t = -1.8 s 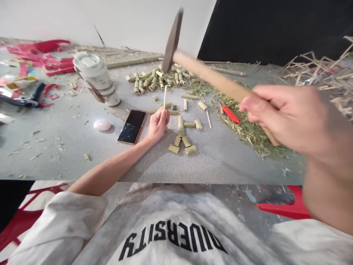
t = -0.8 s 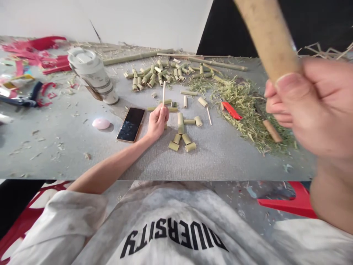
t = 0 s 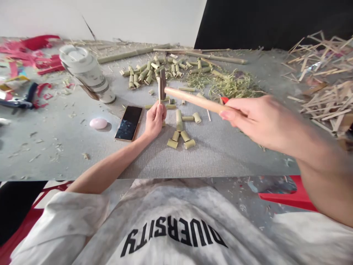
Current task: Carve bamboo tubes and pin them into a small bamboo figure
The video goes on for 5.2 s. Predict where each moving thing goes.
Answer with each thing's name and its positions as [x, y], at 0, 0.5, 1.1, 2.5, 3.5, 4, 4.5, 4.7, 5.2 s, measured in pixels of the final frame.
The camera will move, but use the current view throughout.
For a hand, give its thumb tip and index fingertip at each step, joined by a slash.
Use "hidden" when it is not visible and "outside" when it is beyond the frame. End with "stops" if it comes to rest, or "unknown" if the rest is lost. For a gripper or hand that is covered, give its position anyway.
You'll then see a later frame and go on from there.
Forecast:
wooden-handled hammer: [199, 101] [205, 81] [219, 37] [230, 112] [234, 118] stops
long thin bamboo stick: [160, 96] [159, 96] [159, 95] [115, 72] [182, 68] [213, 106] [169, 137] [167, 138] [161, 140]
short bamboo tube with side hole: [164, 123] [164, 123] [164, 123] [153, 125] [159, 129] [158, 130] [155, 135] [155, 136] hidden
left hand: [160, 104]/[161, 116] [160, 105]/[161, 116] [161, 104]/[161, 117] [104, 62]/[130, 94] unknown

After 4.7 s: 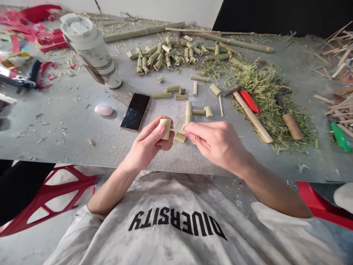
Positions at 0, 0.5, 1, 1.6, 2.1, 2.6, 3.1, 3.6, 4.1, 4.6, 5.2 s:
long thin bamboo stick: [178, 132] [170, 134] [166, 136] [162, 147] [161, 147] [159, 144] [169, 145] [176, 150] [176, 146] [212, 130] [183, 141]
short bamboo tube with side hole: [165, 129] hidden hidden [143, 141] [144, 141] [145, 135] [155, 138] [163, 140] [149, 130] [153, 137] [163, 138]
left hand: [169, 120]/[173, 131] [159, 113]/[159, 134] [156, 122]/[159, 134] [143, 138]/[154, 142] [140, 137]/[152, 143] [141, 130]/[151, 143] [164, 128]/[157, 145] [177, 147]/[161, 148] [162, 129]/[150, 135] [141, 108]/[156, 138] [161, 122]/[171, 139]
right hand: [184, 132]/[185, 138] [181, 138]/[176, 142] [170, 140]/[171, 147] [168, 151]/[167, 157] [168, 151]/[168, 158] [168, 148]/[167, 155] [178, 147]/[177, 157] [187, 152]/[185, 161] [184, 149]/[185, 156] [216, 134]/[215, 141] [193, 144]/[192, 151]

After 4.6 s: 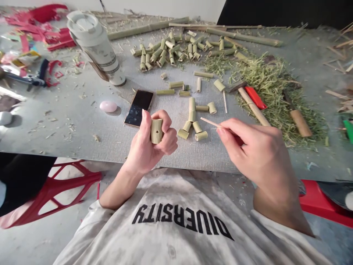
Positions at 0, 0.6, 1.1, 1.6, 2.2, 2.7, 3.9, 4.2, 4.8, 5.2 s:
long thin bamboo stick: [216, 125] [187, 136] [186, 138] [182, 139] [180, 139] [181, 142] [184, 138] [180, 139] [181, 146] [172, 140]
short bamboo tube with side hole: [157, 131] [167, 132] [174, 131] hidden hidden hidden [175, 129] [170, 131] [172, 140] [158, 128]
left hand: [146, 101]/[160, 132] [165, 115]/[174, 134] [172, 122]/[174, 135] [174, 126]/[174, 136] [174, 127]/[172, 138] [183, 130]/[169, 143] [186, 127]/[175, 130] [176, 129]/[171, 138] [180, 148]/[172, 143] [166, 127]/[165, 129]
right hand: [220, 129]/[219, 136] [196, 138]/[196, 146] [195, 140]/[195, 147] [188, 142]/[189, 150] [193, 142]/[191, 149] [195, 142]/[190, 150] [192, 141]/[191, 148] [185, 142]/[189, 151] [188, 146]/[197, 155] [176, 142]/[179, 153]

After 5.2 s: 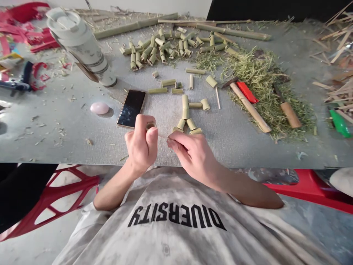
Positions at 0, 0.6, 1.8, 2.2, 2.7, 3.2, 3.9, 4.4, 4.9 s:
long thin bamboo stick: [165, 138] [174, 137] [198, 118] [214, 83] [221, 77] [223, 82] [218, 78] [194, 87] [176, 97]
short bamboo tube with side hole: [150, 127] hidden hidden [163, 123] [182, 128] [198, 147] [173, 107] [165, 94] [164, 98]
left hand: [157, 126]/[158, 128] [171, 132]/[165, 136] [131, 116]/[134, 121] [160, 102]/[164, 121] [182, 114]/[180, 130] [188, 129]/[204, 156] [167, 101]/[166, 104] [159, 78]/[164, 92] [159, 84]/[164, 96]
right hand: [169, 140]/[173, 152] [184, 139]/[185, 146] [199, 121]/[201, 132] [218, 88]/[217, 101] [222, 81]/[223, 92] [223, 85]/[223, 94] [219, 81]/[221, 92] [201, 85]/[197, 92] [187, 95]/[185, 103]

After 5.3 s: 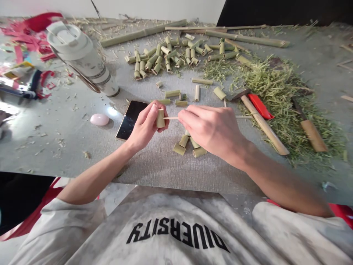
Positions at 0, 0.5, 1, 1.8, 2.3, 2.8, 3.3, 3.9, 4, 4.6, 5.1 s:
long thin bamboo stick: [175, 118] [170, 125] [169, 129] [168, 132] [166, 130] [175, 118] [167, 129] [165, 129] [165, 129] [167, 128] [168, 133]
short bamboo tube with side hole: [161, 119] [160, 123] hidden hidden hidden [165, 118] hidden hidden hidden [158, 124] [161, 130]
left hand: [159, 103]/[163, 116] [156, 106]/[161, 122] [161, 115]/[161, 126] [160, 121]/[162, 127] [156, 114]/[161, 126] [170, 102]/[175, 117] [161, 111]/[171, 118] [161, 112]/[171, 115] [162, 113]/[173, 116] [163, 113]/[173, 116] [170, 122]/[176, 128]
right hand: [187, 118]/[184, 124] [184, 125]/[178, 130] [176, 130]/[181, 142] [170, 134]/[181, 145] [170, 133]/[173, 143] [185, 120]/[182, 124] [170, 131]/[169, 141] [167, 131]/[170, 143] [165, 134]/[172, 147] [168, 129]/[171, 141] [171, 137]/[172, 146]

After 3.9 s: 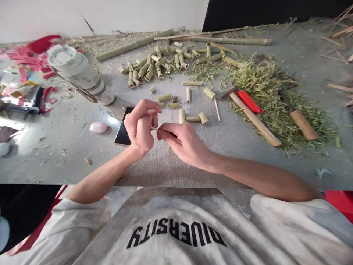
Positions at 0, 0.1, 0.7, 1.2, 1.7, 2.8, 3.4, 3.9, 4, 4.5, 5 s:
long thin bamboo stick: [157, 130] [157, 130] [158, 128] [159, 133] [168, 121] [179, 108] [171, 123] [150, 144] [161, 132] [170, 117] [165, 118]
short bamboo tube with side hole: hidden hidden [149, 125] [152, 131] hidden [148, 123] [141, 119] [135, 116] [142, 121] stops
left hand: [150, 115]/[160, 116] [151, 115]/[162, 117] [152, 115]/[162, 118] [160, 123]/[165, 128] [150, 108]/[150, 110] [157, 113]/[157, 116] [155, 112]/[154, 118] [143, 109]/[143, 109] [147, 110]/[148, 112] [150, 111]/[146, 112] [146, 109]/[146, 112]
right hand: [158, 132]/[162, 143] [157, 135]/[164, 146] [159, 130]/[163, 141] [163, 137]/[164, 145] [171, 125]/[176, 124] [177, 100]/[175, 115] [164, 128]/[162, 134] [154, 155]/[153, 157] [160, 140]/[157, 141] [170, 121]/[162, 125] [167, 122]/[161, 128]

